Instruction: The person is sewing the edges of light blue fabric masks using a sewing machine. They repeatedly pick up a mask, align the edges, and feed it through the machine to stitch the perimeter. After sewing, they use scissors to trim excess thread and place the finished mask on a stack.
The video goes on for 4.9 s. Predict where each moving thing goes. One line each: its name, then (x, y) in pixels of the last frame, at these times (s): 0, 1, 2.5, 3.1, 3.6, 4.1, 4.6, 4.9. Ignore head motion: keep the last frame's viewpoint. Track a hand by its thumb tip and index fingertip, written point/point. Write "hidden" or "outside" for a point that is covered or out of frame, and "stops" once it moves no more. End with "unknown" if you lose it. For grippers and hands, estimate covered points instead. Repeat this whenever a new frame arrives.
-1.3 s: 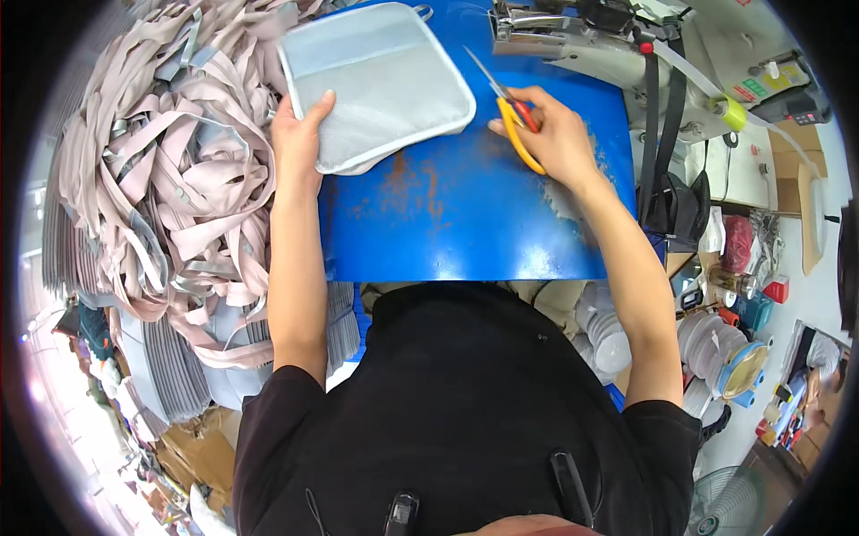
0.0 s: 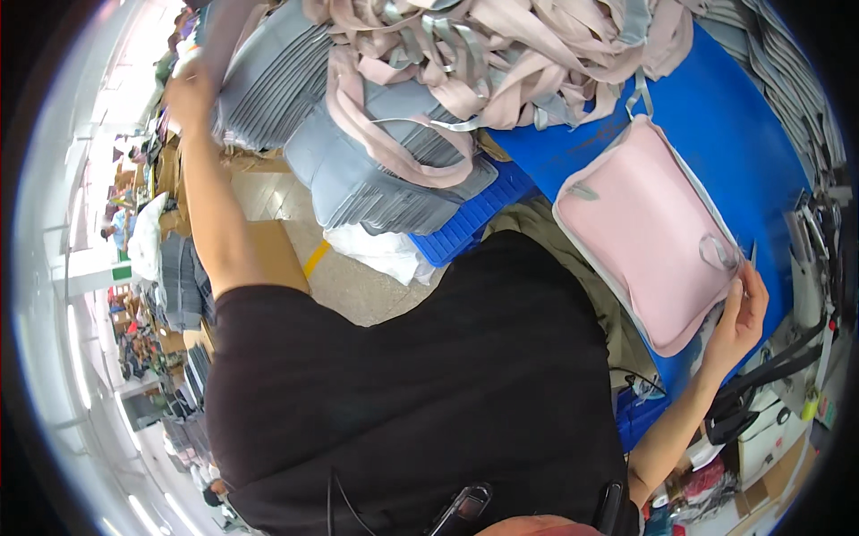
pink and gray fabric pouch: (647, 230) (692, 202) (726, 236) hidden hidden hidden (755, 235) (762, 249)
light blue fabric panel: (231, 29) (619, 295) (679, 276) (730, 204) (744, 188) (738, 186) (802, 175) (802, 172)
left hand: (201, 64)/(192, 71) (651, 162)/(635, 172) (697, 178)/(696, 170) (793, 163)/(794, 160) (813, 173)/(822, 182) (817, 144)/(822, 138) (777, 220)/(793, 230) (780, 241)/(787, 252)
right hand: (738, 284)/(747, 265) (694, 271)/(688, 283) (726, 302)/(738, 310) (778, 252)/(767, 251) (797, 238)/(782, 231) (799, 235)/(788, 223) (775, 238)/(771, 240) (778, 247)/(773, 238)

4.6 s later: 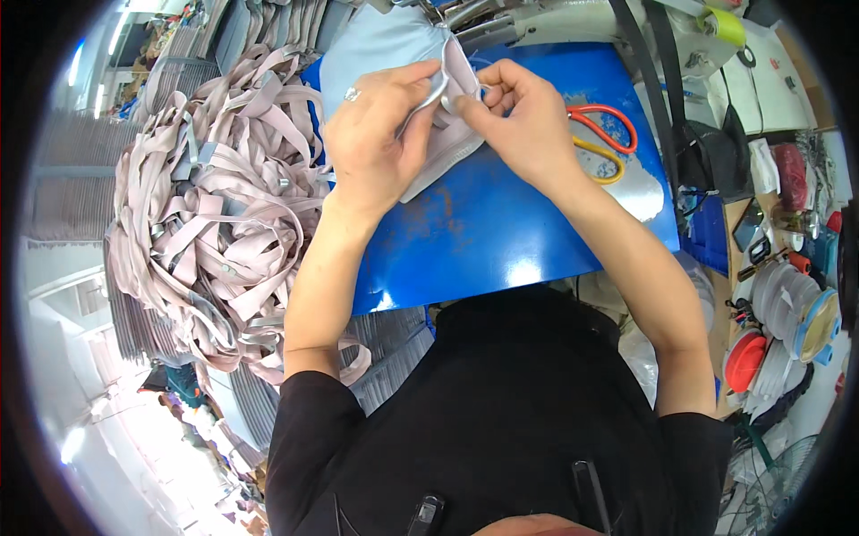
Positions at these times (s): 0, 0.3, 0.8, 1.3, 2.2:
pink and gray fabric pouch: (443, 141) (460, 131) (398, 112) (398, 119) (373, 107)
light blue fabric panel: (376, 60) (371, 62) (383, 62) (364, 65) (350, 51)
left hand: (425, 108)/(424, 95) (452, 102)/(459, 100) unknown
right hand: (459, 99)/(475, 94) (469, 97)/(465, 97) (454, 42)/(455, 49) (454, 42)/(464, 61) (440, 66)/(444, 64)

